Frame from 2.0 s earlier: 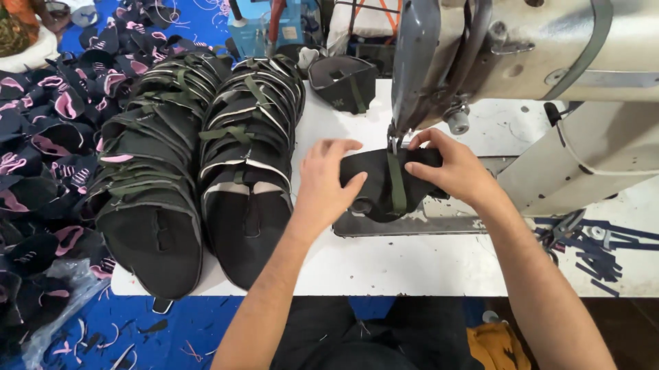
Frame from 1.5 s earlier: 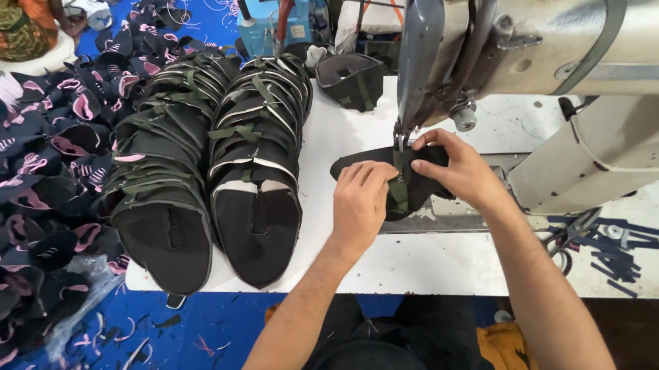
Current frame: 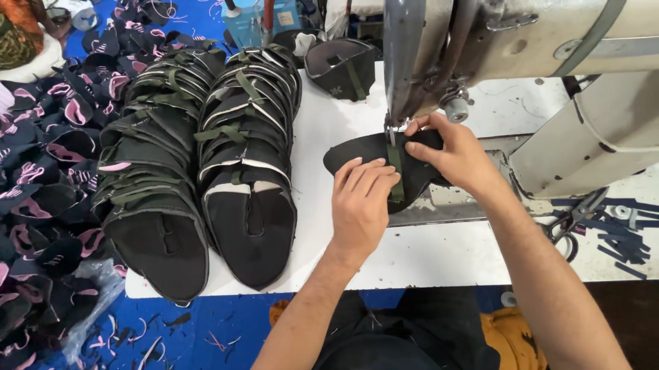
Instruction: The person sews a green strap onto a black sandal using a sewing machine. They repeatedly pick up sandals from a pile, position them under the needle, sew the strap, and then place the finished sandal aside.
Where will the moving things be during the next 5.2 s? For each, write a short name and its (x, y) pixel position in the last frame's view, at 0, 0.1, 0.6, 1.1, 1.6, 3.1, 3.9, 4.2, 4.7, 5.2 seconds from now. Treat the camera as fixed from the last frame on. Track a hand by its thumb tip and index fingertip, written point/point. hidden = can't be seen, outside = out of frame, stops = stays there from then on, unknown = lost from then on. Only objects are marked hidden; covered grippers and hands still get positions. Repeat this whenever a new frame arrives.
black sandal upper with green strap: (391, 168) (391, 165) (389, 163) (388, 162) (391, 160) (401, 180) (390, 183) (389, 173) (391, 166) (391, 163)
left hand: (388, 182)/(395, 176) (385, 179)/(392, 174) (385, 182)/(392, 179) (385, 179)/(392, 177) (385, 181)/(393, 177) (381, 161)/(388, 159) (378, 162)/(385, 157) (357, 128)/(350, 120) (376, 144)/(373, 140) (377, 142)/(370, 133)
right hand: (411, 148)/(415, 133) (410, 148)/(415, 133) (409, 145)/(413, 130) (409, 142)/(414, 129) (410, 140)/(415, 127) (658, 149)/outside (556, 175)/(584, 145) (427, 181)/(436, 149) (412, 138)/(407, 126) (412, 130)/(402, 125)

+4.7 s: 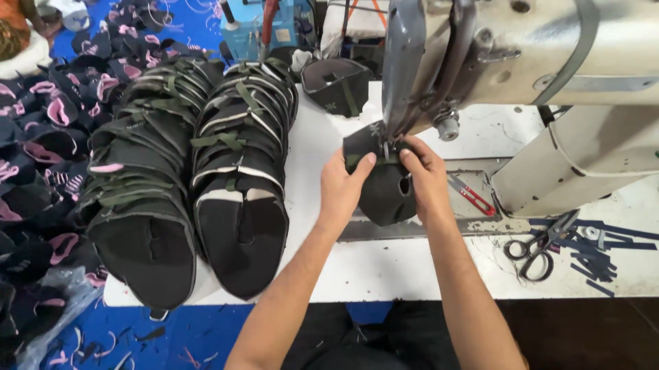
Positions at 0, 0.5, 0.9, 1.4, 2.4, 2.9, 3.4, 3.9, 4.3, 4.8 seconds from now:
black sandal upper with green strap: (383, 177) (383, 174) (381, 173) (389, 172) (394, 154) (389, 140) (374, 137) stops
black sandal upper with green strap: (240, 237) (240, 237) (240, 237) (240, 237) (240, 237) (240, 237) (240, 237) (284, 251) (294, 257) (305, 253)
left hand: (370, 155)/(367, 152) (371, 154)/(364, 145) (371, 152)/(365, 144) (347, 165)/(351, 143) (374, 172)/(375, 173) (368, 158)/(370, 155) (278, 193)/(261, 182) (323, 258)/(300, 246) (346, 268)/(333, 244) (341, 263)/(339, 250)
right hand: (403, 152)/(398, 140) (403, 144)/(394, 140) (405, 145)/(397, 136) (416, 138)/(410, 143) (418, 194)/(393, 179) (604, 182)/(625, 152) (551, 225)/(551, 211) (341, 254)/(334, 232) (340, 251)/(338, 241) (399, 219)/(396, 219)

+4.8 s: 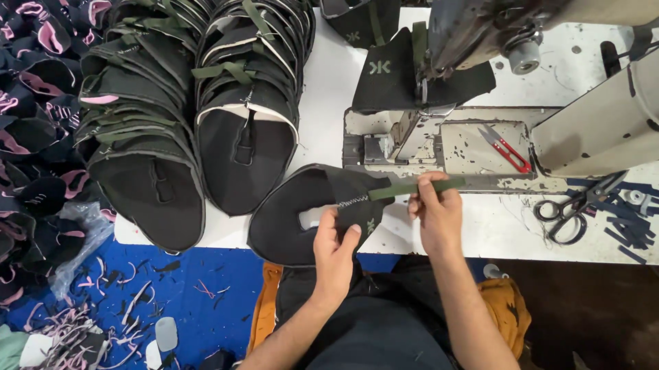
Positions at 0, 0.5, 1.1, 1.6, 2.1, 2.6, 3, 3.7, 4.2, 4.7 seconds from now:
black sandal upper with green strap: (412, 77) (412, 77) (412, 77) (412, 77) (412, 77) (411, 24) (407, 28) (403, 32) (373, 8) (373, 8)
black sandal upper with green strap: (317, 211) (357, 200) (412, 245) (433, 149) (432, 140) (428, 145) (428, 145) (428, 145) (428, 145) (418, 145)
red thread snips: (507, 150) (507, 150) (507, 150) (507, 150) (507, 150) (519, 139) (562, 85) (524, 128) (504, 152) hidden
left hand: (358, 226)/(357, 212) (378, 238)/(375, 221) (429, 260)/(396, 218) (428, 135)/(421, 113) (418, 95)/(415, 91) (417, 71)/(405, 46) (425, 51)/outside (421, 59)/(406, 3) (379, 93)/(373, 80) (403, 125)/(392, 104)
right hand: (424, 180)/(421, 181) (472, 225)/(466, 224) (434, 243)/(437, 221) (457, 128)/(472, 109) (460, 102)/(477, 91) (507, 147)/(517, 139) (543, 95)/(547, 90) (456, 95)/(451, 75) (495, 144)/(495, 152) (456, 125)/(461, 103)

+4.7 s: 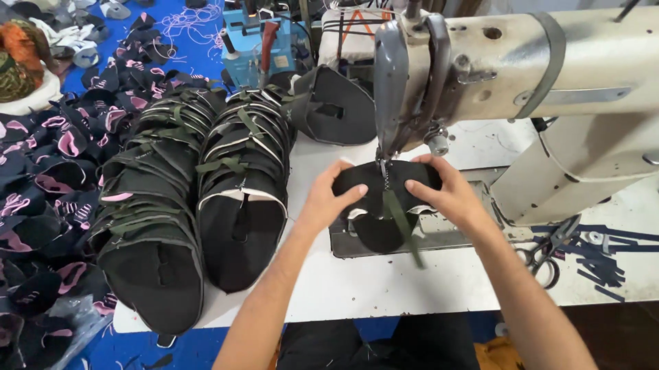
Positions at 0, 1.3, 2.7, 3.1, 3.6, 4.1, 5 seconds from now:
black sandal upper with green strap: (386, 200) (380, 199) (385, 198) (385, 197) (382, 196) (386, 219) (378, 195)
left hand: (365, 186)/(355, 170) (370, 194)/(376, 189) (382, 196)/(385, 188) (379, 190)/(385, 181) (368, 189)/(378, 180) (375, 186)/(359, 172) (348, 192)/(337, 187)
right hand: (408, 182)/(411, 164) (391, 163)/(398, 154) (393, 175)/(398, 149) (401, 166)/(405, 151) (620, 187)/(631, 169) (610, 181)/(624, 163) (593, 194)/(633, 161)

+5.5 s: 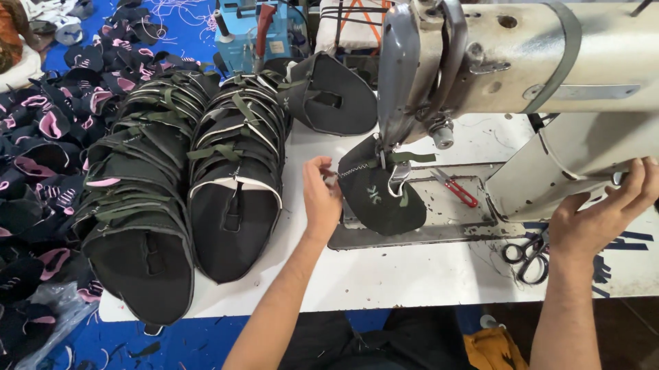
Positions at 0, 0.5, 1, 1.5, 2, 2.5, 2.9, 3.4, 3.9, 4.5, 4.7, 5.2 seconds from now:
black sandal upper with green strap: (379, 187) (382, 187) (387, 185) (390, 164) (362, 156) (357, 162) (356, 172) (363, 171) (361, 169) (360, 163) (360, 161) (358, 157)
left hand: (339, 178)/(328, 161) (344, 198)/(346, 194) (367, 203)/(376, 189) (369, 181)/(370, 163) (371, 195)/(370, 168) (378, 207)/(368, 179) (350, 218)/(335, 195) (373, 185)/(372, 172) (365, 171)/(362, 168) (352, 167)/(344, 154) (352, 163)/(343, 150) (350, 157)/(339, 145)
right hand: (589, 195)/(632, 164) (594, 195)/(652, 163) (410, 211)/(395, 182) (415, 187)/(400, 165) (436, 196)/(428, 167) (588, 198)/(626, 175) (578, 195)/(622, 169) (378, 214)/(383, 227) (409, 191)/(406, 185) (386, 172)/(393, 148) (387, 171)/(393, 149) (603, 162)/(622, 136)

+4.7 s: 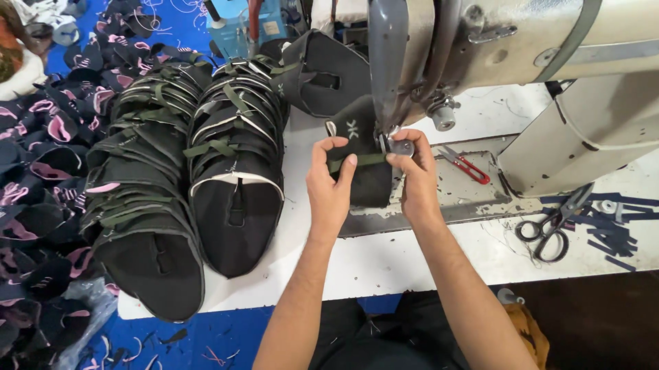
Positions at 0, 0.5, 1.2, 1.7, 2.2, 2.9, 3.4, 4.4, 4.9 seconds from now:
black sandal upper with green strap: (360, 154) (359, 150) (354, 156) (357, 154) (383, 185) (385, 191) (383, 191) (383, 188) (380, 184)
left hand: (353, 157)/(342, 144) (350, 150)/(337, 138) (348, 157)/(333, 145) (359, 108)/(351, 77) (354, 185)/(342, 165) (375, 199)/(383, 192) (378, 206)/(385, 200) (373, 199)/(381, 191) (372, 194)/(378, 186)
right hand: (390, 162)/(396, 138) (632, 141)/(656, 110) (621, 167)/outside (394, 227)/(419, 195) (402, 162)/(409, 143) (400, 167)/(408, 151) (399, 166)/(407, 151) (396, 155)/(401, 141) (394, 148)/(401, 137)

